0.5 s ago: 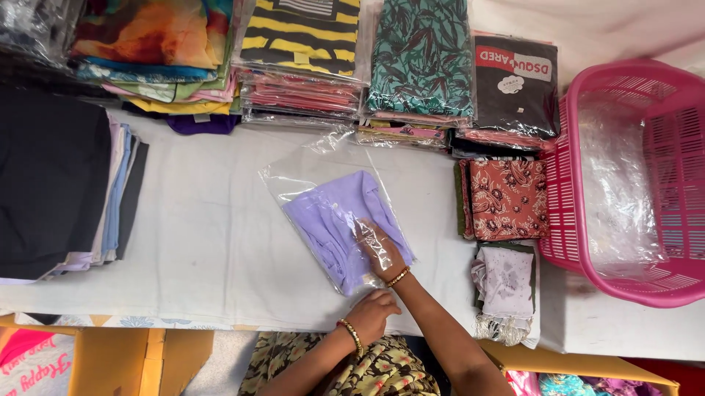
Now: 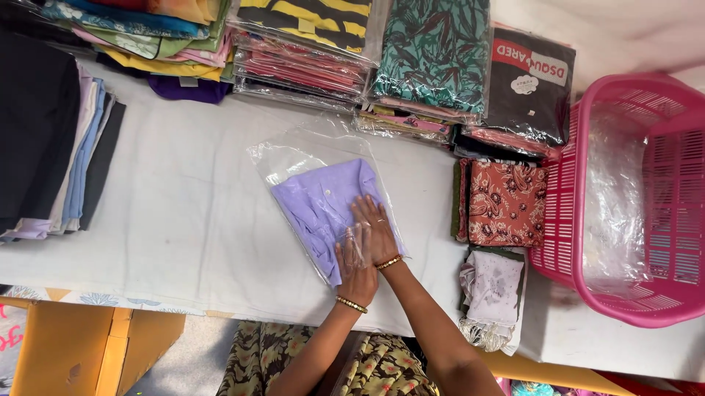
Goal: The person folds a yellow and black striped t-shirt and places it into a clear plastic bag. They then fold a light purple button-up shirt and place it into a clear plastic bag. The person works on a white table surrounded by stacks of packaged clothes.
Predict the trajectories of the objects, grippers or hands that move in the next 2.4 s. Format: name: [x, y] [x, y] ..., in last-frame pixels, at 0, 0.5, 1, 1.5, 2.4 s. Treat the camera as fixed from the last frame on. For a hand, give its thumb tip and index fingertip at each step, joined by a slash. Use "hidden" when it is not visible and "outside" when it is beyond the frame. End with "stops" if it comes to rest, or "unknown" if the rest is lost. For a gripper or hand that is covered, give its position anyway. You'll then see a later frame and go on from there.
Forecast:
left hand: [371, 262]/[362, 231] [353, 257]/[319, 236] [353, 256]/[320, 238] [356, 257]/[324, 237] [351, 321]/[348, 289]
right hand: [356, 228]/[352, 205] [343, 229]/[346, 203] [342, 207]/[354, 174] [338, 206]/[353, 173] [346, 286]/[338, 262]

